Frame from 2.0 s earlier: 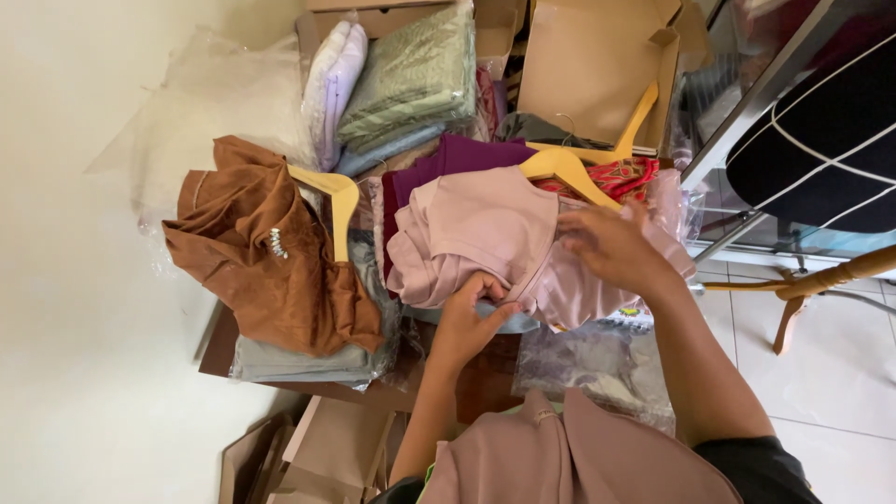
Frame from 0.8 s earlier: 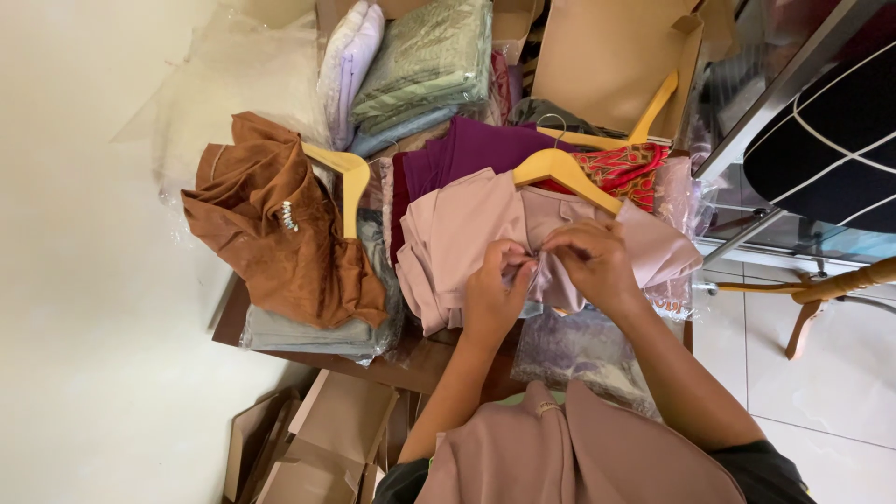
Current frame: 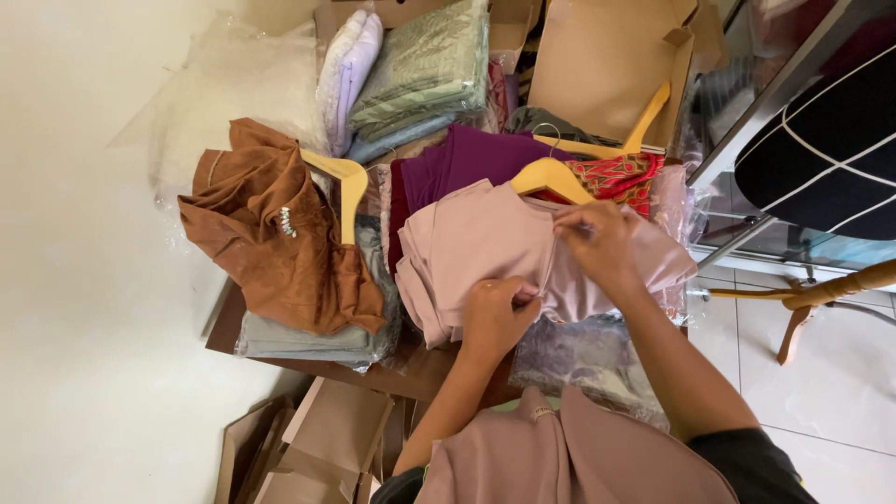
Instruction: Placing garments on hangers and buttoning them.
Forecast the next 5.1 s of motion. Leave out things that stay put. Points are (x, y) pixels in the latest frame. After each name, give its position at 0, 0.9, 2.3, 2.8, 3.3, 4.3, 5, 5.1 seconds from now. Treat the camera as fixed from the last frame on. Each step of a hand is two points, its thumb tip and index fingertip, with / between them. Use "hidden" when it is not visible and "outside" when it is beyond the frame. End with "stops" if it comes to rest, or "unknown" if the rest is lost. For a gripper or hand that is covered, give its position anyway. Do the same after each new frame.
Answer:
dusty pink dress: (518, 252) (520, 256) (434, 290) (253, 202) (229, 222) (275, 225) stops
yellow wooden hanger: (549, 174) (549, 174) (488, 166) (366, 136) (356, 180) stops
red batik shirt: (619, 179) (619, 179) (619, 179) (619, 179) (619, 179) (600, 207) (605, 200) (603, 200)
left hand: (537, 298)/(530, 292) (529, 299)/(521, 287) (399, 326)/(371, 295) (311, 212)/(231, 176) (352, 251)/(302, 218) (602, 266)/(598, 229) (591, 231)/(583, 219) (592, 229)/(585, 220)
right hand: (555, 234)/(555, 230) (560, 244)/(563, 223) (530, 225)/(531, 204) (378, 192)/(382, 190) (401, 235)/(401, 207) (631, 248)/(654, 213) (599, 227)/(602, 218) (600, 226)/(603, 220)

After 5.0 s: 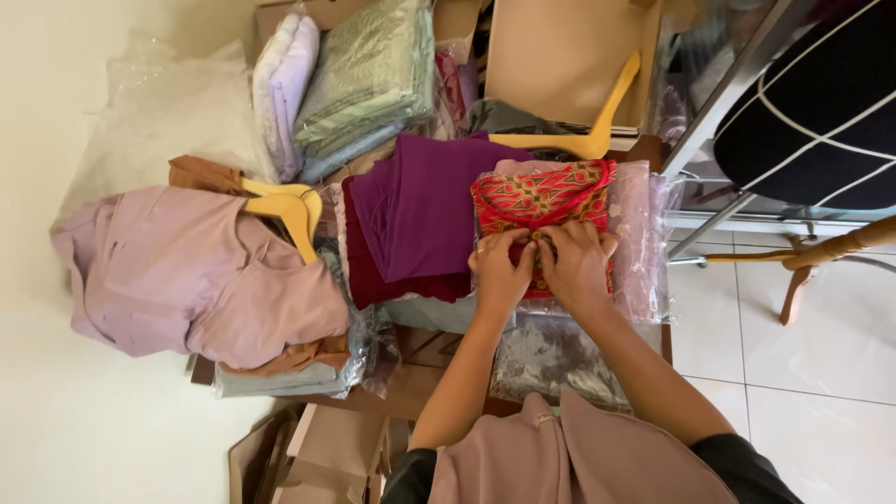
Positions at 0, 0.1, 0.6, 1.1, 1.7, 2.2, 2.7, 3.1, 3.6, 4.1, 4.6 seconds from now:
left hand: (535, 246)/(528, 233) (536, 245)/(530, 234) (544, 249)/(538, 247) (538, 252)/(534, 248) (533, 258)/(534, 252) (539, 256)/(539, 254) (527, 256)/(519, 248) (525, 259)/(515, 254) (543, 266)/(530, 259) (538, 268)/(533, 264) (537, 268)/(534, 267)
right hand: (541, 243)/(544, 234) (543, 242)/(546, 235) (560, 246)/(564, 244) (547, 260)/(553, 256) (545, 268)/(540, 238) (558, 257)/(555, 249) (544, 263)/(542, 254) (547, 266)/(543, 263) (573, 210)/(565, 208) (551, 276)/(556, 264) (544, 276)/(552, 269)

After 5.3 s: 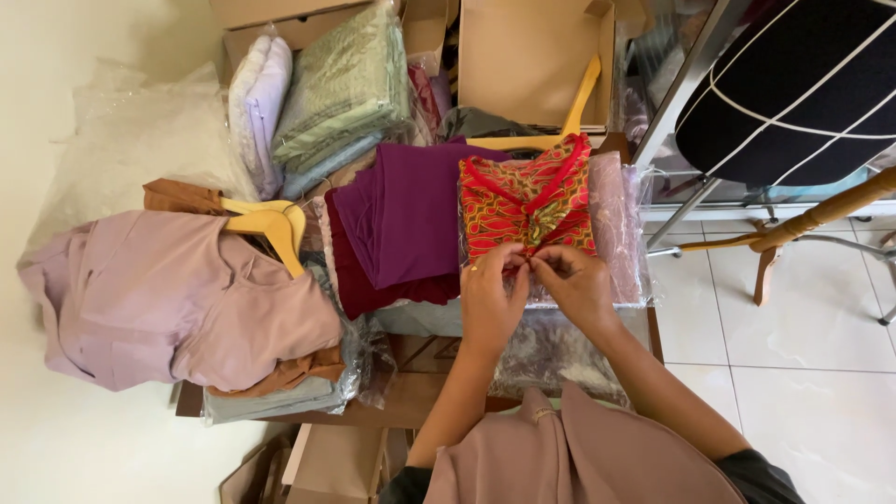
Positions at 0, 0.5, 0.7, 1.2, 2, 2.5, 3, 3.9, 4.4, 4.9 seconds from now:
red batik shirt: (526, 207) (528, 207) (528, 209) (527, 198) (550, 267) (557, 261) (558, 260) (557, 259) (545, 248) (551, 247)
left hand: (524, 266)/(519, 249) (533, 273)/(513, 248) (535, 275)/(517, 254) (504, 235)/(467, 217) (519, 260)/(518, 252) (545, 277)/(538, 271) (542, 273)/(536, 270) (546, 277)/(544, 271) (552, 304)/(536, 290) (541, 290)/(534, 286)
right hand: (538, 263)/(537, 258) (544, 262)/(540, 261) (542, 262)/(540, 265) (565, 221)/(568, 229) (573, 260)/(567, 252) (563, 279)/(570, 265) (554, 273)/(560, 266) (556, 278)/(557, 268) (556, 246)/(562, 243) (556, 304)/(561, 294)

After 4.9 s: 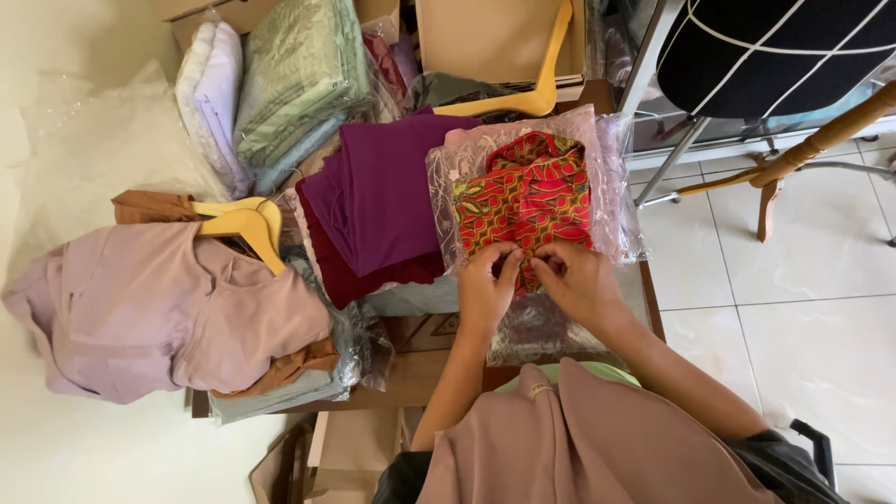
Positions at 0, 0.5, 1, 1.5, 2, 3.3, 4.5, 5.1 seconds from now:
red batik shirt: (525, 206) (521, 205) (519, 199) (522, 201) (530, 258) (530, 162) (535, 202) (545, 187)
left hand: (519, 251)/(512, 248) (517, 261)/(507, 247) (514, 253)/(496, 247) (483, 199)/(465, 197) (498, 271)/(470, 229) (530, 264)/(497, 227) (492, 226)/(472, 216) (527, 225)/(522, 222)
right hand: (535, 263)/(540, 253) (533, 266)/(536, 263) (527, 268)/(528, 255) (536, 266)/(539, 231) (534, 243)/(528, 211) (567, 203)/(589, 158) (572, 196)/(582, 166) (543, 226)/(548, 217)

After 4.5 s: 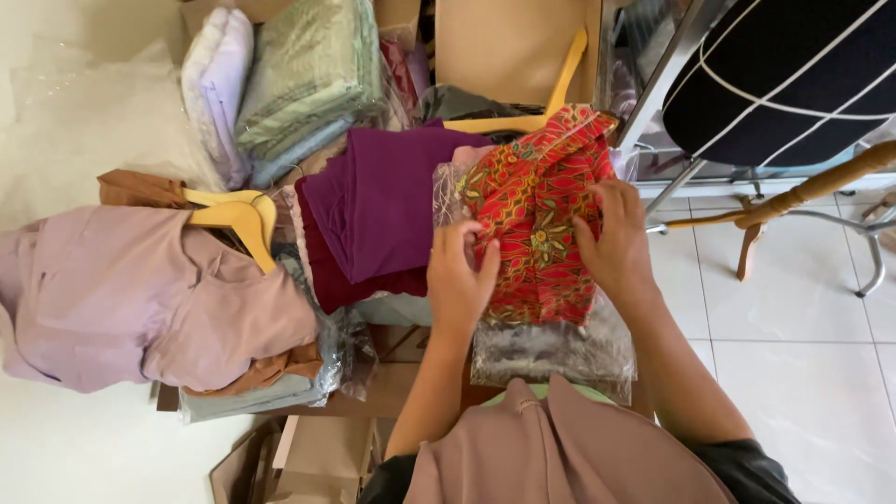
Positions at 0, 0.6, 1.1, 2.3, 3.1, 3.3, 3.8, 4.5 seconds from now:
red batik shirt: (540, 221) (550, 207) (552, 204) (544, 234) (544, 231) (540, 231) (544, 224) (545, 315)
left hand: (498, 241)/(479, 229) (529, 243)/(524, 239) (531, 247)/(526, 244) (530, 199)/(523, 180) (529, 198)/(521, 192) (519, 197)/(512, 194) (465, 188)/(457, 172) (537, 270)/(534, 234)
right hand: (577, 220)/(590, 192) (545, 246)/(550, 237) (543, 245)/(549, 239) (564, 184)/(562, 174) (544, 207)/(542, 198) (561, 212)/(557, 205) (638, 156)/(639, 144) (581, 251)/(573, 241)

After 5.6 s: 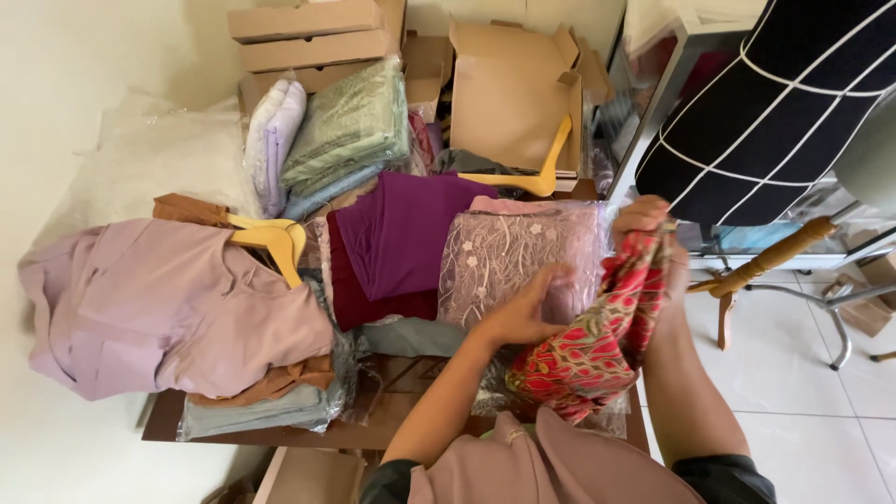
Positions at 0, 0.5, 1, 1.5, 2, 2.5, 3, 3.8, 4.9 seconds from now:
red batik shirt: (595, 343) (612, 306) (686, 329) (710, 316) (558, 276) (542, 307) (545, 287) (567, 310) (563, 314)
yellow wooden hanger: (543, 183) (543, 183) (543, 183) (543, 183) (543, 183) (543, 183) (538, 181) (612, 141) (717, 214)
left hand: (571, 330)/(576, 281) (499, 252)/(497, 245) (633, 360)/(658, 306) (554, 254)/(562, 243) (410, 205)/(421, 200) (493, 256)/(456, 226) (493, 258)/(455, 228) (563, 249)/(515, 199) (513, 235)/(531, 185)
right hand: (669, 247)/(670, 220) (759, 214)/(764, 200) (823, 246)/(813, 230) outside (684, 162)/(694, 157) (578, 194)/(571, 193) (548, 209)/(549, 208) (627, 90)/(608, 81) (723, 237)/(718, 213)

